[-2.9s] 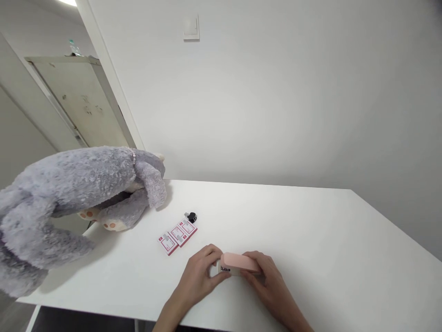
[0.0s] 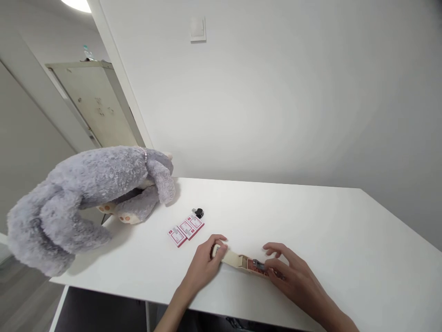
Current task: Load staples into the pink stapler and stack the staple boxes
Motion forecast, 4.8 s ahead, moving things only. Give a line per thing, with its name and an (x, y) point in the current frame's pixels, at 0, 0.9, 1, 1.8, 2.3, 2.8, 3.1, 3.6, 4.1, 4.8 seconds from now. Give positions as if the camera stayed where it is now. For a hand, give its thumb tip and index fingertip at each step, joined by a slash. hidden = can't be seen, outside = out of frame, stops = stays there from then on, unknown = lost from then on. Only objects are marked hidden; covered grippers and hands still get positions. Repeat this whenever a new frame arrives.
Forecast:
strip of staples: (260, 266) (234, 283) (225, 278) (169, 249) stops
left hand: (226, 243)/(228, 242) (233, 289)/(235, 279) (225, 284)/(227, 275) (170, 251)/(166, 242) (215, 263)/(213, 254) (219, 249)/(218, 243) (219, 249)/(219, 244) (220, 250)/(220, 246) (222, 253)/(221, 250) (200, 240)/(195, 231)
right hand: (271, 266)/(267, 272) (266, 285)/(256, 281) (270, 283)/(261, 277) (304, 268)/(304, 262) (303, 270)/(301, 268) (299, 274)/(296, 270) (295, 282)/(291, 271) stops

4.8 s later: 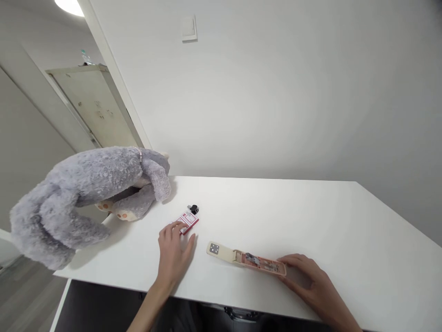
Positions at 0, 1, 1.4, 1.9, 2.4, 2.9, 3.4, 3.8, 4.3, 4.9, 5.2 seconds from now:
pink stapler: (247, 259) (245, 257) (245, 258) (245, 257) (246, 256) (246, 256) (246, 256) (249, 253) (261, 240) stops
strip of staples: (165, 242) (165, 242) (165, 242) hidden hidden hidden hidden hidden (163, 246) (193, 264) (196, 271)
black binder clip: (194, 209) (203, 210) (206, 220) (198, 205) stops
left hand: (193, 235)/(188, 227) (206, 213)/(205, 208) (209, 224)/(208, 216) (200, 209)/(197, 196) (197, 220)/(193, 205) (199, 228)/(193, 211) (199, 227)/(192, 210) (178, 238)/(165, 223) (165, 248)/(158, 238) (190, 268)/(187, 248) (194, 278)/(195, 256)
right hand: (282, 275)/(279, 264) (282, 271)/(278, 261) (282, 270)/(278, 260) (282, 270)/(278, 260) (283, 270)/(280, 260) (283, 270)/(279, 261) (283, 270)/(279, 260) (285, 268)/(282, 258) (289, 262)/(291, 251) (202, 262)/(196, 271) (197, 266)/(193, 277)

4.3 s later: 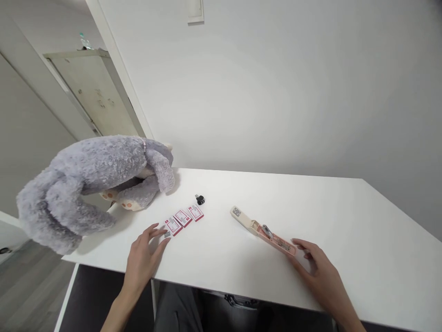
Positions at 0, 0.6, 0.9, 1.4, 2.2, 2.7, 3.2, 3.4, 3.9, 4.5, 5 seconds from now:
strip of staples: (167, 235) (198, 253) (200, 260) (203, 264) (205, 261) (215, 252) (219, 249) (220, 248) (204, 242) hidden hidden
red and white staple box: (173, 226) (173, 226) (173, 226) (174, 228) (199, 248) (199, 246) (201, 243) (201, 242) (201, 252) (199, 249) (198, 248)
left hand: (168, 237)/(161, 227) (195, 257)/(191, 237) (198, 266)/(200, 245) (180, 235)/(169, 218) (200, 254)/(197, 240) (204, 252)/(200, 241) (206, 250)/(204, 237) (206, 247)/(206, 239) (200, 241)/(205, 253) (198, 237)/(205, 253) (197, 236)/(207, 243)
right hand: (292, 254)/(294, 244) (207, 251)/(200, 259) (202, 254)/(198, 265) (205, 259)/(204, 267) (207, 258)/(203, 265) (215, 250)/(209, 255) (220, 245)/(213, 253) (222, 245)/(213, 250) (208, 242)/(204, 246) (216, 228)/(213, 222) (208, 234)/(204, 237)

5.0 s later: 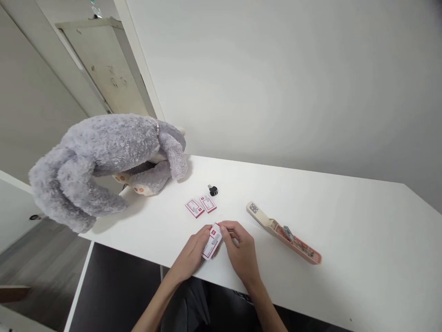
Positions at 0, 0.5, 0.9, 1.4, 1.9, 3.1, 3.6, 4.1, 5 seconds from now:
pink stapler: (283, 233) (283, 233) (283, 233) (282, 232) (272, 237) (252, 221) (221, 187) stops
red and white staple box: (212, 242) (191, 223) (180, 218) stops
left hand: (211, 228)/(220, 237) (189, 219)/(190, 213) (181, 212)/(173, 213) (226, 228)/(224, 218) (248, 220)/(247, 218) (245, 225)/(243, 215) (239, 221)/(237, 223) (244, 233)/(241, 234) (253, 226)/(243, 223)
right hand: (223, 228)/(218, 230) (229, 237)/(227, 226) (260, 269)/(252, 261) (302, 251)/(303, 238) (298, 256)/(291, 248) (252, 217)/(255, 212) (219, 182)/(222, 181) (244, 187)/(245, 196) (254, 195)/(258, 206)

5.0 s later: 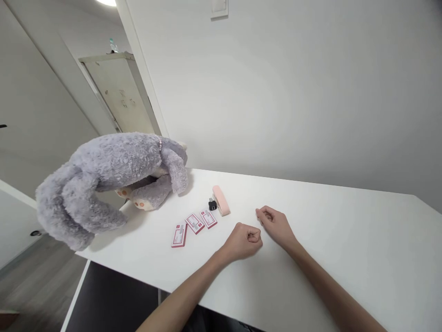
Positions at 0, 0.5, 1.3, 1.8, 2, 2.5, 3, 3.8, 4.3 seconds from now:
left hand: (256, 244)/(246, 240) (253, 250)/(251, 250) (253, 251)/(252, 253) stops

